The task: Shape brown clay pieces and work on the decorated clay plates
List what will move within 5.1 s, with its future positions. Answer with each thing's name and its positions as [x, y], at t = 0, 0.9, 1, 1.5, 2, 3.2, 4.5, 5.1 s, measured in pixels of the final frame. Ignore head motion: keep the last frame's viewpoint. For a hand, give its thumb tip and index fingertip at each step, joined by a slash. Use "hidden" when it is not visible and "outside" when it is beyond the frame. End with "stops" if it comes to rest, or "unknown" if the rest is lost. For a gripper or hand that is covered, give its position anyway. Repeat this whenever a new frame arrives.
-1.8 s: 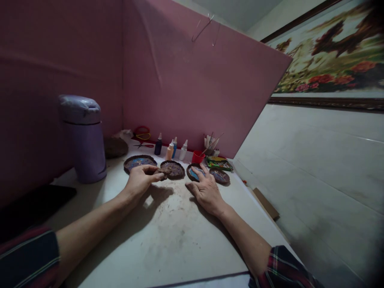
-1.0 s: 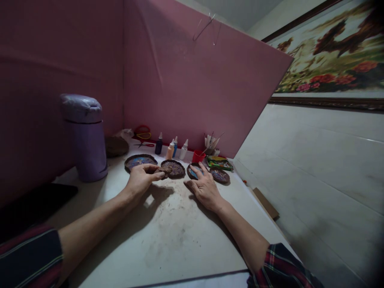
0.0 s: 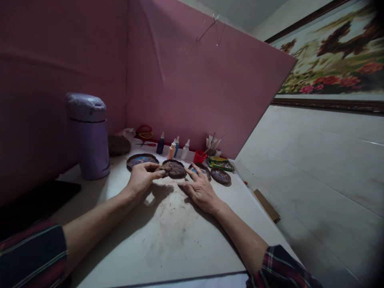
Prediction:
small brown clay lump: [166, 170] [165, 169] [165, 169] [160, 165] [161, 165] [178, 185] [188, 184] [170, 200]
left hand: [167, 172]/[164, 168] [167, 171]/[164, 168] [167, 171]/[164, 168] [162, 167]/[158, 163] [163, 167]/[159, 164] [180, 184]/[181, 189] [169, 168]/[166, 168] [167, 168]/[164, 167]
right hand: [185, 184]/[179, 186] [183, 189]/[178, 195] [183, 190]/[177, 194] [173, 199]/[165, 199] [175, 205]/[169, 210] [181, 196]/[176, 182] [188, 186]/[190, 183] [175, 206]/[170, 198]

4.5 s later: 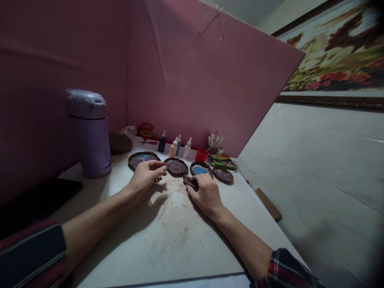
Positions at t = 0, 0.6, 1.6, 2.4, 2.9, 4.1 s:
small brown clay lump: [190, 182] [172, 199] [188, 175] [175, 188] [168, 167] [161, 166]
left hand: [171, 167]/[168, 167] [169, 166]/[166, 166] [167, 167]/[165, 166] [177, 182]/[180, 181] [173, 169]/[172, 166] [162, 166]/[161, 163]
right hand: [190, 185]/[192, 182] [176, 205]/[172, 197] [190, 181]/[191, 177] [183, 188]/[179, 185] [189, 188]/[185, 188] [186, 191]/[182, 191]

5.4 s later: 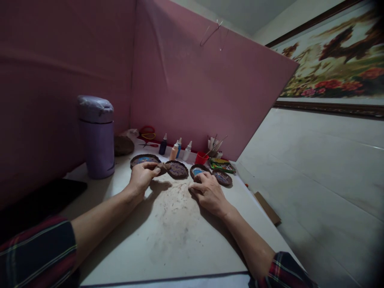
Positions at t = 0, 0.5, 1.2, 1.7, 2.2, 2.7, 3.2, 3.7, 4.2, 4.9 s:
right hand: [191, 190]/[190, 192] [193, 189]/[190, 190] [180, 195]/[178, 197] [180, 198]/[176, 200] [183, 192]/[180, 194] [184, 190]/[180, 191] [184, 190]/[180, 193] [184, 186]/[181, 188] [185, 188]/[181, 190] [181, 191]/[174, 188]

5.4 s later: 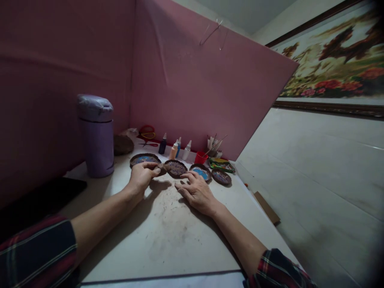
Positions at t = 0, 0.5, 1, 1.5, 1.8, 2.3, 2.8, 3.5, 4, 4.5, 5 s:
right hand: [180, 190]/[175, 189] [182, 194]/[177, 194] [194, 186]/[189, 184] [193, 185]/[189, 185] [192, 184]/[188, 185] [190, 188]/[185, 188] [190, 188]/[185, 188] [184, 191]/[178, 189] [182, 195]/[177, 194] [188, 196]/[183, 197] [190, 194]/[185, 195]

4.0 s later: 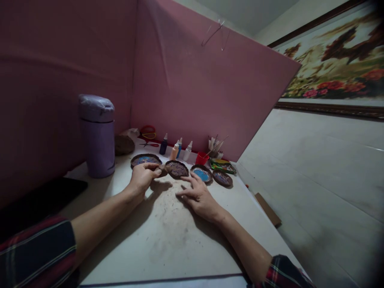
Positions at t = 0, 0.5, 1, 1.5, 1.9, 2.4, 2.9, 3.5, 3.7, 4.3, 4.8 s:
small brown clay lump: [163, 170] [164, 171] [164, 171] [175, 178] [178, 181] [180, 186] [197, 178] [193, 182] [193, 182] [191, 183] [185, 188]
left hand: [166, 171]/[164, 166] [165, 172]/[165, 166] [166, 172]/[164, 167] [175, 181]/[177, 174] [180, 182]/[180, 178] [182, 187]/[183, 185] [181, 176]/[178, 172] [179, 177]/[177, 175] [179, 177]/[177, 175] [176, 177]/[175, 174] [175, 176]/[173, 172]
right hand: [183, 196]/[177, 195] [189, 197]/[183, 198] [191, 195]/[186, 196] [188, 193]/[180, 185] [192, 188]/[183, 185] [188, 190]/[184, 185] [195, 182]/[198, 174] [191, 183]/[195, 179] [192, 183]/[196, 181] [192, 185]/[194, 187] [188, 189]/[189, 189]

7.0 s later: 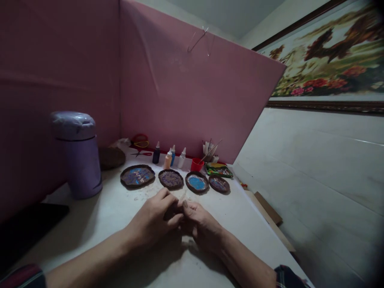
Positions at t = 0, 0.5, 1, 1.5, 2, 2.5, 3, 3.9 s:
small brown clay lump: [178, 211] [179, 216] [173, 210] [166, 202] [169, 203] [168, 203] [169, 207] [168, 207]
left hand: [179, 213]/[178, 211] [179, 209]/[177, 216] [173, 186]/[165, 203] [168, 181]/[170, 206] [173, 185]/[180, 194] [176, 187]/[180, 195] [178, 191]/[180, 198] [177, 190]/[179, 197]
right hand: [184, 200]/[170, 210] [192, 196]/[172, 217] [199, 187]/[185, 196] [187, 202]/[177, 201] [187, 199]/[194, 204] [197, 190]/[193, 201] [200, 186]/[198, 201] [204, 183]/[200, 202]

